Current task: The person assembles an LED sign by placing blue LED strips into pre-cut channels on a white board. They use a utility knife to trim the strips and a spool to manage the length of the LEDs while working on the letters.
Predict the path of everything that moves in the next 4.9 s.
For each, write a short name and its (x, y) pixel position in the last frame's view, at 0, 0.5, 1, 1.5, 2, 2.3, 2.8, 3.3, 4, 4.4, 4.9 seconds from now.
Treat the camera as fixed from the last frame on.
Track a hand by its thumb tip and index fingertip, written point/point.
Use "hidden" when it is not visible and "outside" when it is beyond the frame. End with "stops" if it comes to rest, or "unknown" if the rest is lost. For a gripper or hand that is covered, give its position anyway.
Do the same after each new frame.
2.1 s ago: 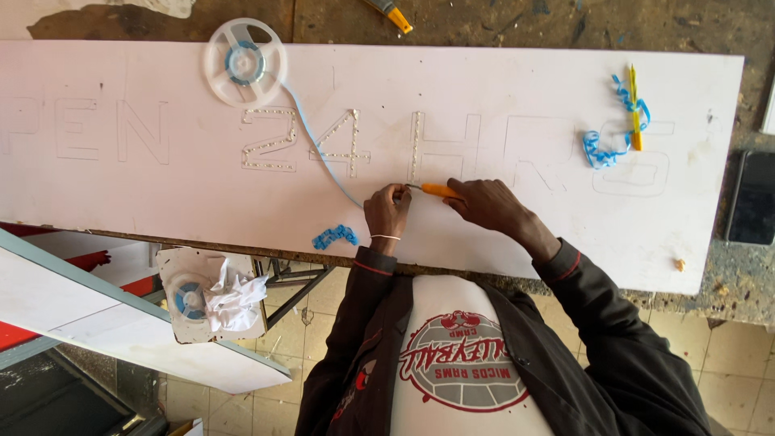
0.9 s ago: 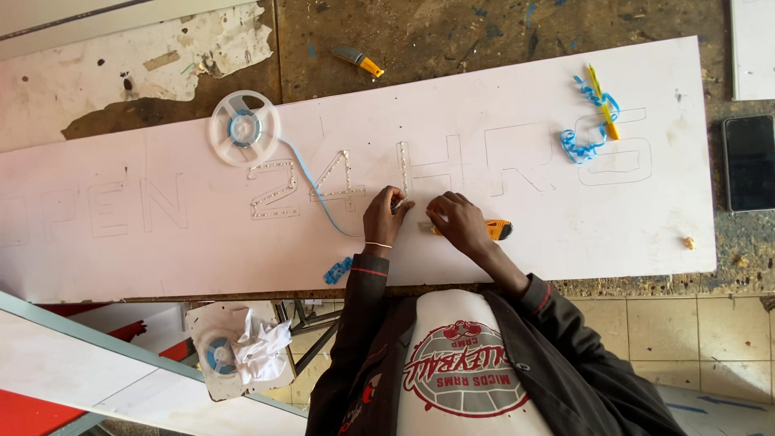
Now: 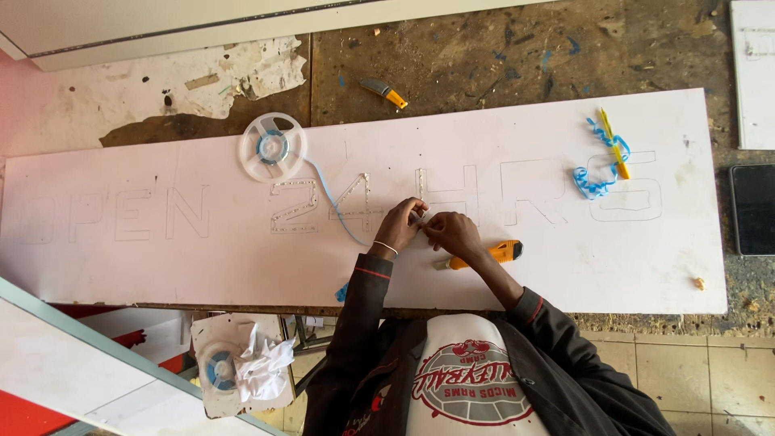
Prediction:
large orange utility knife: (484, 256) (484, 256) (484, 256) (484, 256) (484, 256) (484, 256) (484, 256) (484, 256) (484, 256) (484, 256) (471, 241)
blue-backed LED strip: (344, 224) (345, 222) (370, 212) (370, 206) (400, 184) (395, 192) (425, 190) (406, 194) (410, 195) (370, 198) (366, 199)
long blue backing ribbon: hidden hidden hidden (426, 210) (352, 180) (328, 190) (363, 181) stops
left hand: (425, 224)/(426, 209) (421, 223)/(420, 211) (448, 226)/(452, 221) (439, 211)/(431, 209) (344, 177)/(342, 174) (368, 190)/(367, 160) (424, 192)/(427, 195) (421, 196)/(415, 198) (425, 196)/(416, 198) (423, 193)/(414, 193) (409, 190)/(410, 197)
right hand: (423, 232)/(429, 232) (430, 226)/(434, 228) (454, 221)/(453, 219) (466, 199)/(468, 203) (476, 190)/(479, 196) (474, 189)/(474, 194) (478, 189)/(480, 193) (472, 194)/(476, 198) (474, 192)/(487, 198) (477, 222)/(487, 211) (469, 251)/(476, 238)

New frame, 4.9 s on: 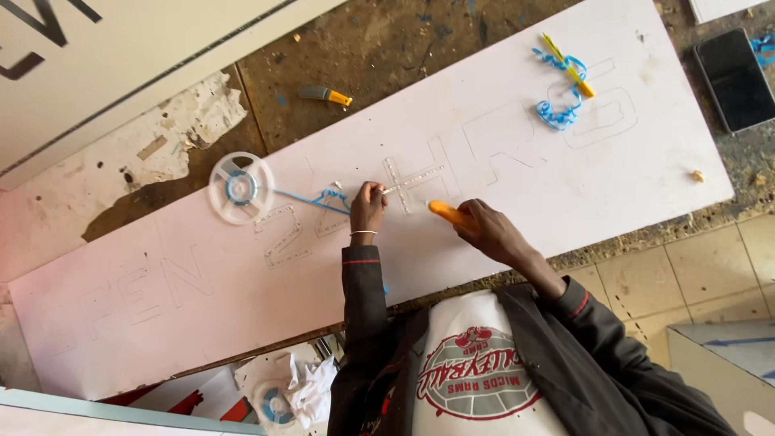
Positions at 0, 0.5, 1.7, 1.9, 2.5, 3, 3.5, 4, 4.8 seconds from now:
large orange utility knife: (455, 217) (424, 216) (414, 216) (413, 215) (411, 215) (410, 219) (439, 229) (523, 196) (532, 173)
white plastic LED spool: (241, 188) (241, 188) (241, 188) (241, 188) (241, 188) (241, 188) (241, 188) (241, 188) (291, 190)
blue-backed LED strip: (343, 211) (343, 213) (342, 213) (341, 213) (341, 212) (345, 211) (338, 210) (338, 210) (392, 229)
long blue backing ribbon: (331, 195) (331, 195) (331, 195) (331, 195) (331, 195) (331, 195) (331, 195) (348, 196) (446, 206)
left hand: (381, 187)/(385, 192) (394, 187)/(385, 190) (396, 189)/(394, 188) (396, 190)/(394, 189) (395, 188)/(393, 189) (395, 188)/(391, 187) (404, 175)/(378, 179) (414, 182)/(376, 182) (454, 217)/(453, 215)
right hand: (456, 227)/(460, 212) (422, 226)/(429, 222) (415, 222)/(423, 222) (414, 223)/(424, 224) (413, 222)/(423, 225) (412, 226)/(423, 227) (434, 238)/(444, 236) (508, 206)/(523, 198) (459, 208)/(456, 209)

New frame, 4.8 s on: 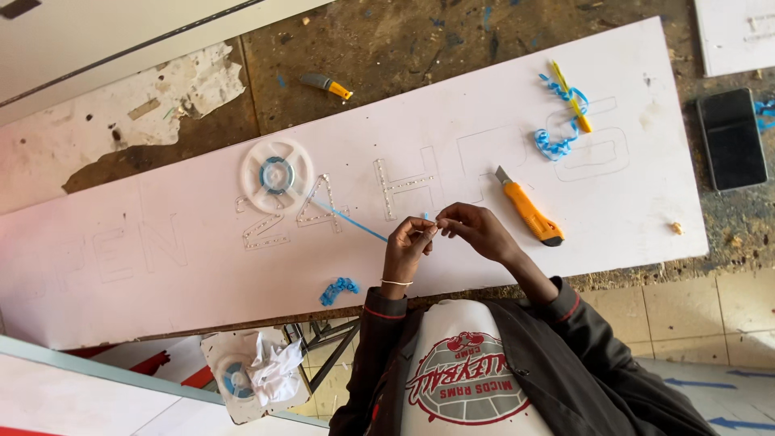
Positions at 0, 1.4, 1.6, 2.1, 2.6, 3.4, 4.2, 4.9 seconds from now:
white plastic LED spool: (276, 174) (341, 203) stops
blue-backed LED strip: (371, 231) (434, 230) (439, 229) (446, 227) (442, 229) (383, 248) (441, 236) (446, 245)
long blue backing ribbon: (426, 219) (431, 250) (441, 248) (448, 247) (442, 261) stops
left hand: (434, 229)/(433, 226) (439, 262)/(438, 264) (449, 257)/(449, 260) (462, 255)/(460, 262) (453, 257)/(450, 261) (450, 254)/(452, 265) (448, 222)/(440, 224) (445, 242)/(433, 240)
right hand: (440, 222)/(437, 221) (427, 148)/(428, 147) (424, 148)/(426, 147) (428, 148)/(428, 145) (426, 150)/(427, 134) (433, 215)/(430, 194) (450, 282)/(443, 261) (514, 220)/(526, 192)

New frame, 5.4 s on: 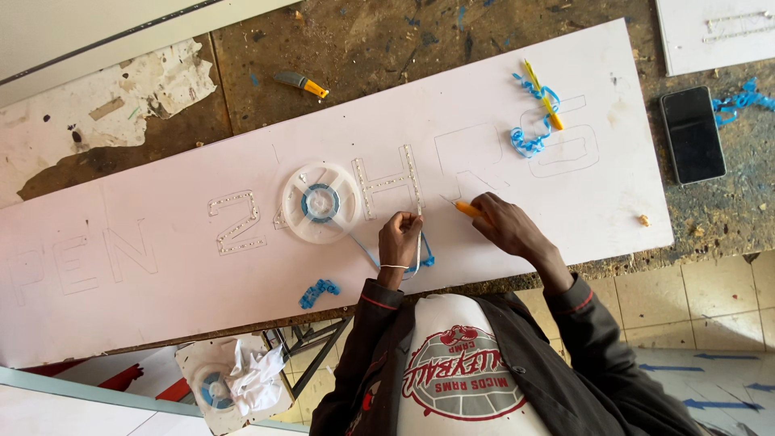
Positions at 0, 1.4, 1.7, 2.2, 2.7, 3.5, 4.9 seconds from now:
large orange utility knife: (475, 212) (443, 208) (444, 208) (439, 209) (438, 207) (544, 192) (544, 192)
white plastic LED spool: (320, 202) (320, 202) (320, 202) (320, 202) (320, 202) (320, 202) (331, 191)
blue-backed LED strip: (419, 246) (421, 245) (422, 245) (422, 246) (422, 247) (407, 274) (407, 269)
long blue backing ribbon: (425, 260) (425, 260) (425, 260) (425, 260) (425, 260) hidden (468, 191)
left hand: (422, 219)/(419, 221) (421, 220)/(423, 221) (423, 220)/(424, 221) (422, 219)/(423, 220) (424, 219)/(424, 221) (407, 254)/(409, 250) (360, 300)/(360, 298)
right hand: (476, 221)/(475, 208) (443, 214)/(452, 212) (443, 215)/(448, 211) (441, 215)/(438, 207) (440, 216)/(439, 207) (408, 246)/(417, 213) (507, 180)/(512, 179)

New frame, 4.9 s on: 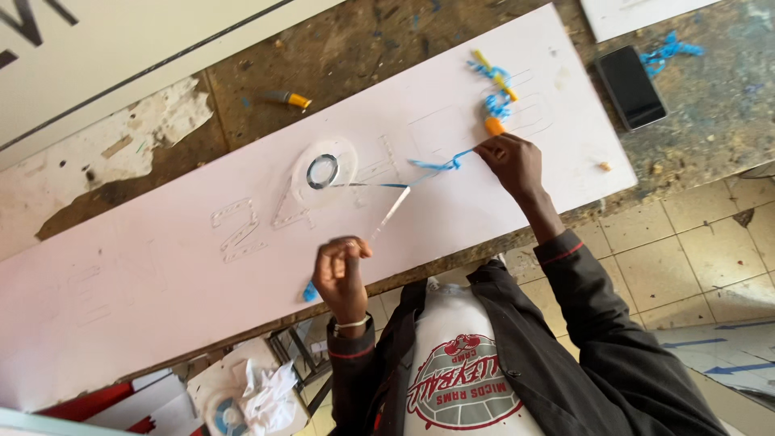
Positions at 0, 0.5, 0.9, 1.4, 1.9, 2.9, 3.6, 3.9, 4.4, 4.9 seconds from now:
large orange utility knife: (495, 128) (510, 84) (540, 64) stops
white plastic LED spool: (322, 172) (462, 121) (603, 114) (526, 164) (524, 155) (489, 156) (526, 163) (610, 123) (617, 116) (617, 116)
blue-backed LED strip: (390, 213) (534, 122) (486, 149) (454, 167) (441, 190) (403, 162) (429, 168) (477, 164) (476, 151) (440, 130)
yellow pencil: (495, 76) (495, 67) (528, 22) stops
tangle of curly blue backing: (496, 99) (495, 73) (529, 29) stops
long blue backing ribbon: (443, 163) (578, 93) (735, 74) (528, 133) (580, 109) (480, 128) (516, 133) (561, 88) stops
left hand: (352, 244)/(352, 245) (647, 137)/(644, 137) (686, 126)/(677, 131) (373, 189)/(367, 194) (389, 198)/(389, 199) (304, 195)/(301, 199) (324, 201)/(320, 201) (405, 176)/(398, 177) (419, 167)/(417, 163) (439, 190)/(434, 192)
right hand: (476, 149)/(480, 147) (498, 114)/(486, 99) (529, 90)/(501, 97) (542, 139)/(547, 148) (595, 72)/(582, 86) (504, 130)/(500, 121) (545, 130)/(529, 117) (543, 121)/(544, 79) (434, 155)/(435, 158) (440, 120)/(440, 125)

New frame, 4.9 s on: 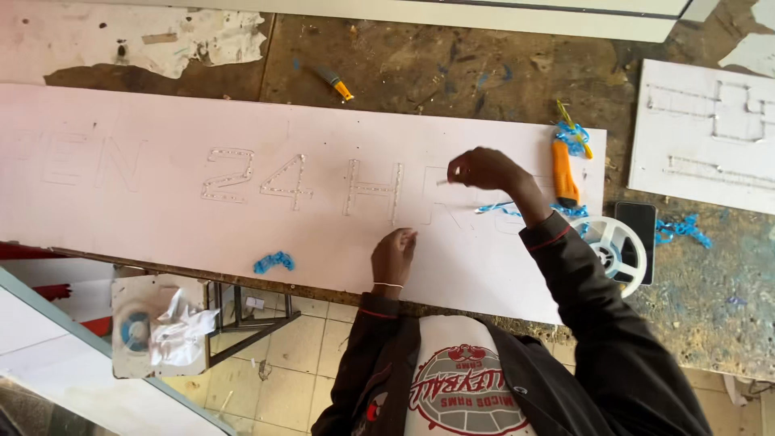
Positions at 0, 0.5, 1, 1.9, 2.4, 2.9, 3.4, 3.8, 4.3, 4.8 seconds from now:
blue-backed LED strip: (446, 183) (462, 206) (425, 216) (425, 214) (423, 208) (427, 196) (428, 189) (428, 188) (428, 187) (432, 170)
left hand: (418, 234)/(413, 232) (426, 239)/(413, 216) (430, 244)/(416, 218) (445, 259)/(426, 225) (453, 264)/(426, 224) (450, 240)/(428, 211) (451, 240)/(430, 210) (452, 243)/(431, 211) (452, 245)/(435, 212) (443, 201)/(435, 181)
right hand: (450, 175)/(448, 179) (429, 207)/(430, 210) (426, 210)/(427, 213) (421, 211)/(425, 209) (421, 209)/(427, 196) (425, 189)/(433, 179) (425, 174)/(434, 167) (421, 172)/(430, 165) (422, 171)/(433, 167) (434, 162)/(441, 163)

